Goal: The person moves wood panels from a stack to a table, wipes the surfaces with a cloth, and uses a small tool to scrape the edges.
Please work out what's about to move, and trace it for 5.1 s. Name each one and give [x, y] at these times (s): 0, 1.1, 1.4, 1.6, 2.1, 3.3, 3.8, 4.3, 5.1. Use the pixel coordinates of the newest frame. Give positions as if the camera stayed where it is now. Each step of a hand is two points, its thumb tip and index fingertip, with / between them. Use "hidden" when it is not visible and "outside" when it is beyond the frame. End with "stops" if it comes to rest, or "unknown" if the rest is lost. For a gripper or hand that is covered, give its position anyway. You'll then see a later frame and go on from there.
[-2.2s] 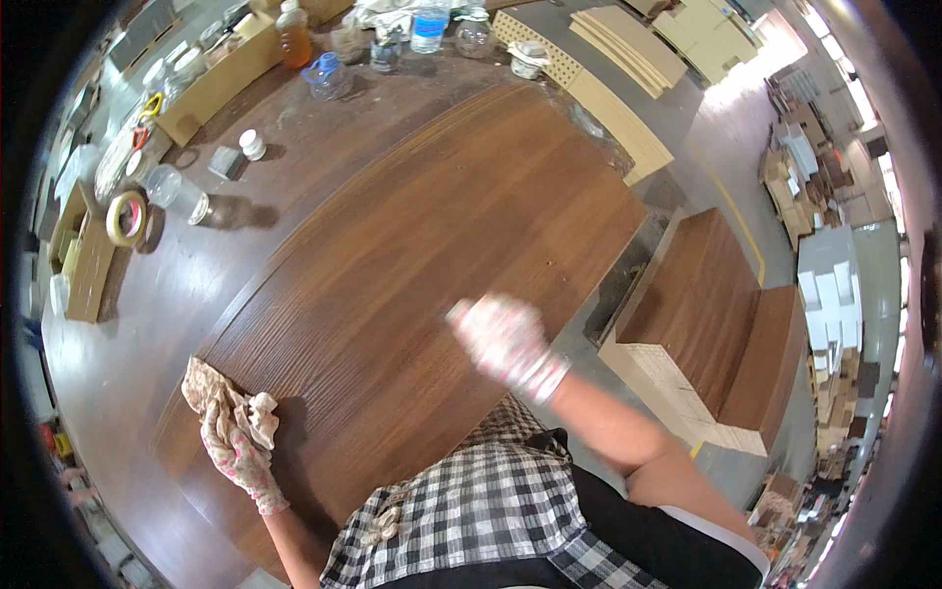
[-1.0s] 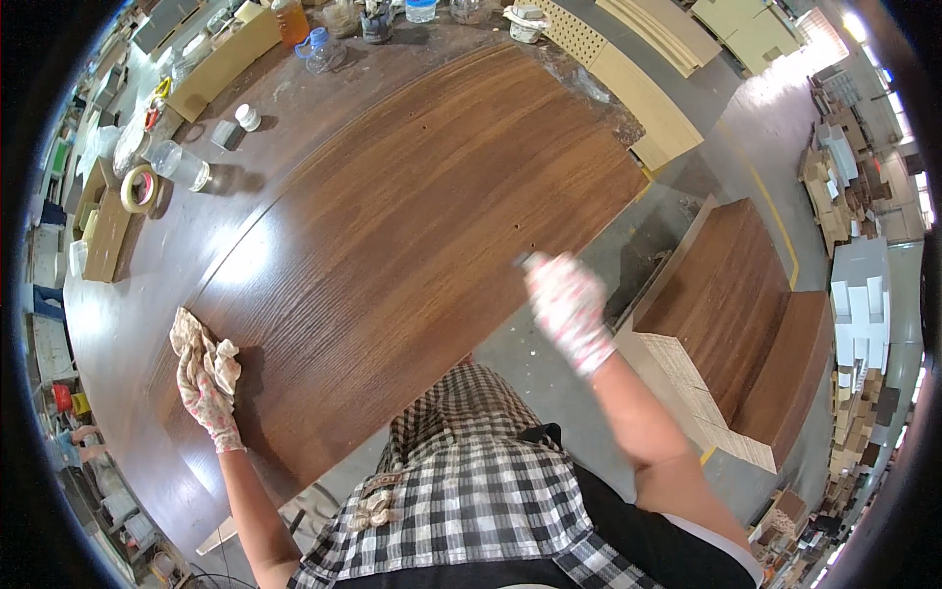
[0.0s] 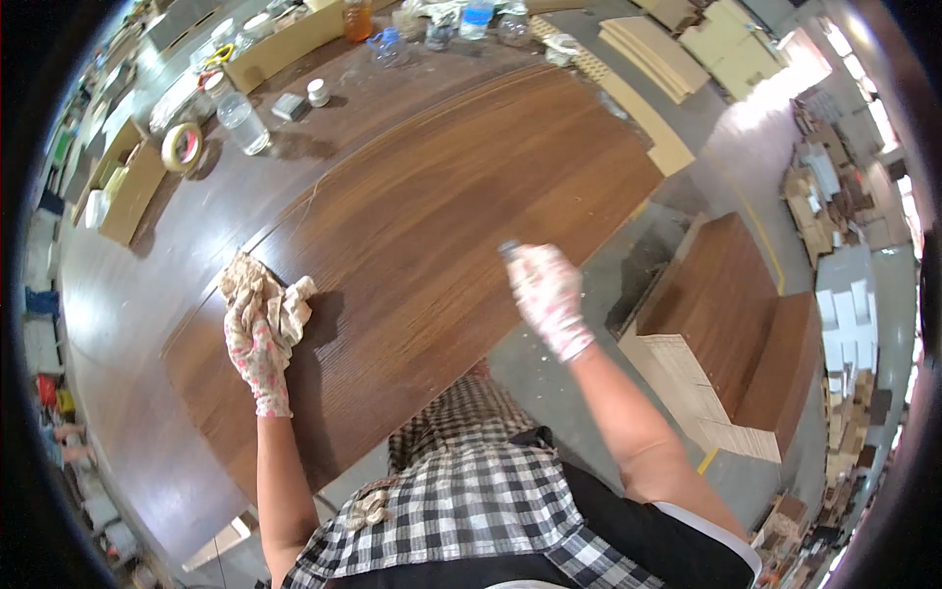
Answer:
stained beige cloth: [268, 299] [262, 297] [262, 295] [276, 292] [216, 379] [212, 460] [223, 484] [212, 460] [205, 439]
small metal scraper blade: [509, 249] [623, 230] [620, 214] [589, 187] [451, 171] [225, 371] [217, 391] [264, 370] [376, 322]
left hand: [257, 316]/[250, 294] [249, 319]/[243, 293] [251, 317]/[245, 292] [269, 310]/[264, 290] [219, 402]/[206, 383] [190, 490]/[192, 479] [203, 510]/[203, 502] [189, 482]/[185, 471] [165, 459]/[159, 438]
right hand: [514, 272]/[517, 270] [628, 242]/[627, 234] [626, 224]/[625, 217] [592, 193]/[592, 191] [440, 191]/[445, 199] [241, 357]/[241, 358] [232, 372]/[225, 369] [268, 384]/[264, 385] [383, 349]/[384, 346]

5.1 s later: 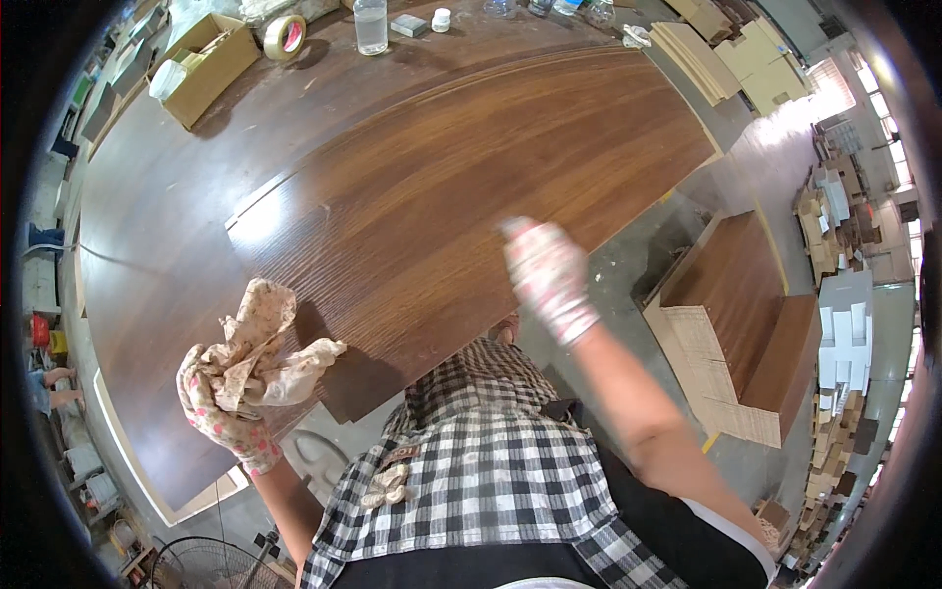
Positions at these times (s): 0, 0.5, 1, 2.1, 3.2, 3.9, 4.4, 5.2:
stained beige cloth: [269, 350] [278, 345] [262, 348] [394, 305] [443, 250] [670, 163] [675, 198] [586, 244]
small metal scraper blade: [506, 227] [595, 199] [438, 286] [574, 255] [612, 191] [726, 170] [725, 168] [703, 112]
left hand: [206, 376]/[199, 350] [202, 365]/[208, 338] [214, 375]/[194, 356] [368, 300]/[370, 285] [435, 276]/[429, 240] [672, 188]/[670, 154] [672, 245]/[679, 208] [593, 290]/[597, 260]
right hand: [511, 254]/[509, 252] [580, 220]/[576, 217] [462, 295]/[463, 299] [585, 267]/[583, 255] [630, 204]/[628, 200] [728, 178]/[726, 174] [730, 168]/[726, 170] [628, 140]/[626, 114]

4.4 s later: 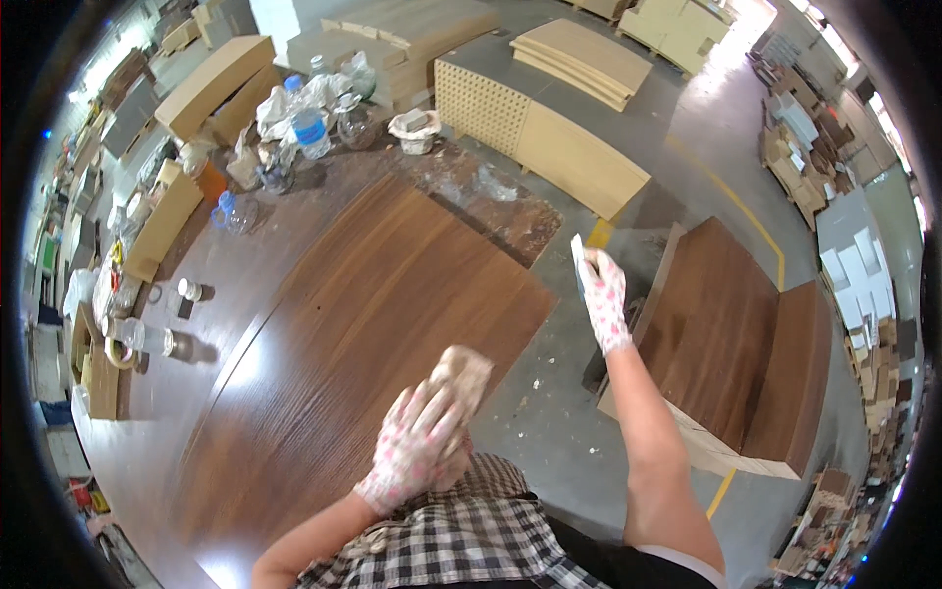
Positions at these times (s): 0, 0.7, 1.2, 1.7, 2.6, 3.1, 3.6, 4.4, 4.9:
stained beige cloth: [459, 386] [365, 470] [263, 585] [188, 464] outside [273, 469] [274, 372] [270, 357] [274, 396]
small metal scraper blade: [578, 256] [482, 222] [482, 222] [482, 222] [482, 222] [482, 222] [482, 222] hidden hidden
left hand: [459, 452]/[458, 406] [382, 511]/[370, 491] [245, 588]/[241, 577] [194, 470]/[177, 445] outside [256, 486]/[247, 470] [260, 406]/[247, 386] [258, 370]/[239, 357] [240, 383]/[226, 376]
right hand: [582, 257]/[582, 256] [365, 352]/[358, 311] [399, 294]/[389, 270] [420, 273]/[409, 252] [367, 307]/[354, 282] [290, 452]/[264, 430] [261, 399]/[266, 372] [286, 391]/[263, 369] [294, 414]/[264, 390]

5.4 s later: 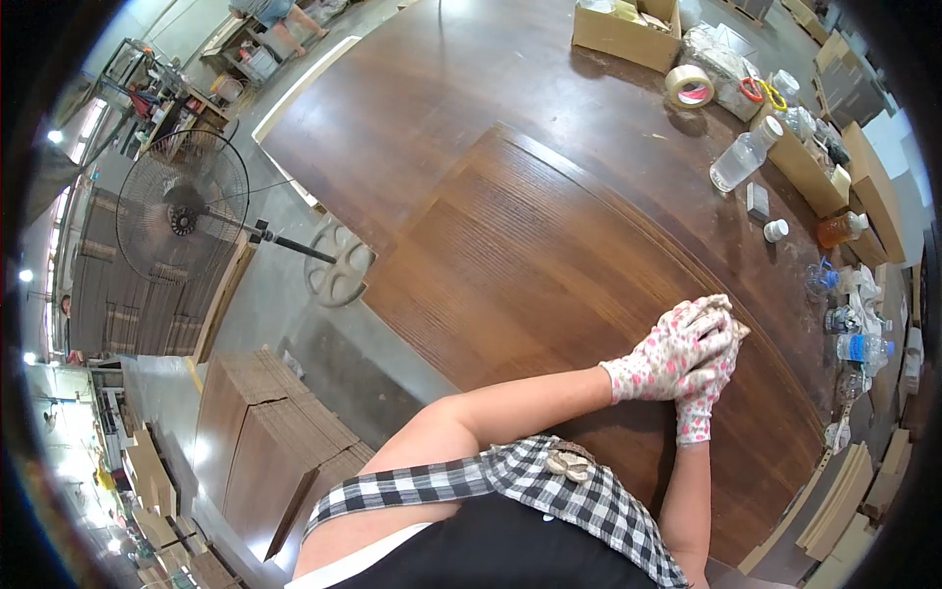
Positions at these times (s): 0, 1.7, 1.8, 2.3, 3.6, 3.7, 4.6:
stained beige cloth: [729, 327] [728, 530] [739, 537] [770, 452] [757, 427] stops
dark brown wood panel: [589, 324] [589, 324] [589, 324] [589, 324] [668, 347] [674, 350] [631, 316]
dark brown wood panel: hidden hidden hidden hidden [603, 436] [611, 439] [573, 416]
left hand: [707, 366]/[726, 322] [620, 285]/[647, 261] [580, 275]/[605, 249] [416, 227]/[404, 204] [377, 228]/[376, 216] [376, 226]/[377, 216] [377, 259]/[370, 231]
right hand: [697, 333]/[715, 314] [718, 527]/[727, 525] [735, 537]/[739, 536] [751, 471]/[771, 459] [754, 527]/[760, 525] [752, 531]/[760, 527] [742, 535]/[758, 531]

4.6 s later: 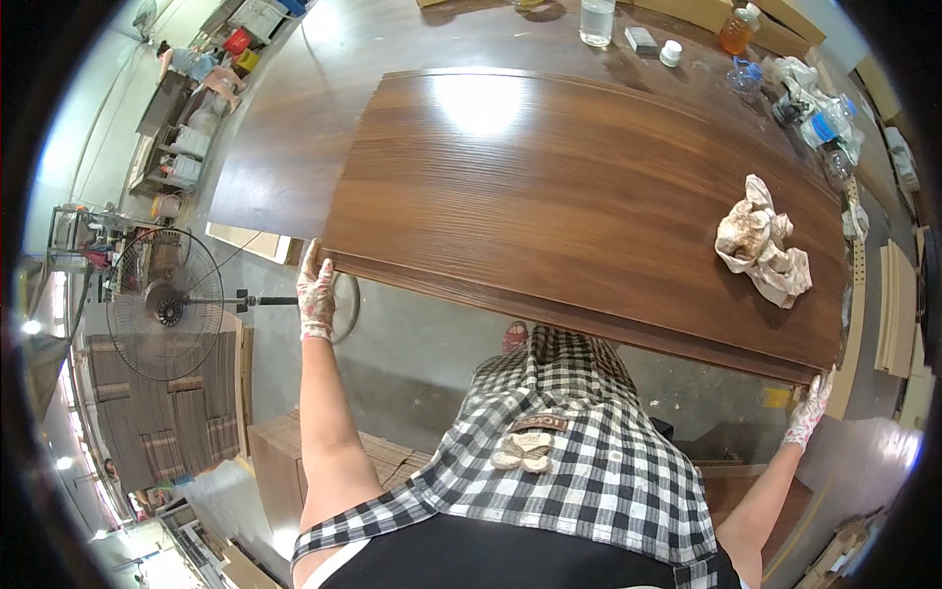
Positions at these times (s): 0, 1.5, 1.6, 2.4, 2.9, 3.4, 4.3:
dark brown wood panel: [581, 199] [639, 202] [635, 203] [616, 194] [581, 190] [635, 206] [646, 211]
dark brown wood panel: [567, 315] [600, 297] [600, 296] [590, 282] [566, 280] [606, 307] [640, 309]
dark brown wood panel: hidden [593, 316] [594, 314] [582, 301] [561, 300] [597, 326] [632, 324]
dark brown wood panel: hidden [587, 330] [587, 329] [575, 318] [557, 317] [590, 343] [623, 337]
left hand: [329, 260]/[315, 240] [323, 265]/[320, 251] [322, 268]/[317, 254] [336, 258]/[328, 248] [339, 278]/[331, 265] [310, 247]/[310, 237] [305, 241]/[299, 235]
right hand: [816, 377]/[831, 367] [792, 387]/[799, 384] [797, 389]/[797, 384] [788, 389]/[801, 390] [803, 377]/[802, 377] [823, 355]/[830, 354] [826, 357]/[827, 354]

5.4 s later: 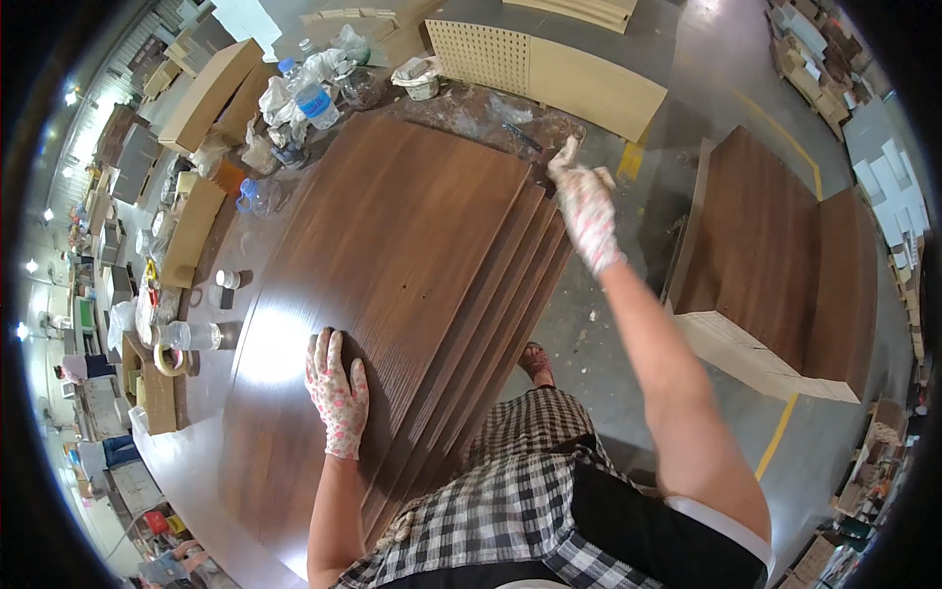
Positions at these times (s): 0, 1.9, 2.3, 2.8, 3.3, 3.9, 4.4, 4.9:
stained beige cloth: [568, 162] [530, 126] [458, 252] [564, 161] [433, 260] [446, 254] [398, 347] [435, 319]
clear plastic bottle of liquid: [190, 336] [190, 336] [190, 336] [190, 336] [190, 336] [198, 339] [255, 346] [379, 353]
left hand: [349, 368]/[329, 340] [342, 382]/[326, 356] [342, 379]/[329, 353] [347, 372]/[333, 349] [240, 384]/[219, 387] [194, 323]/[186, 323] [269, 373]/[244, 331] [368, 399]/[346, 332]
right hand: [555, 191]/[554, 174] [499, 157]/[504, 142] [439, 243]/[485, 228] [558, 126]/[559, 124] [410, 316]/[388, 291] [416, 291]/[406, 263] [435, 336]/[420, 313] [464, 309]/[446, 286]

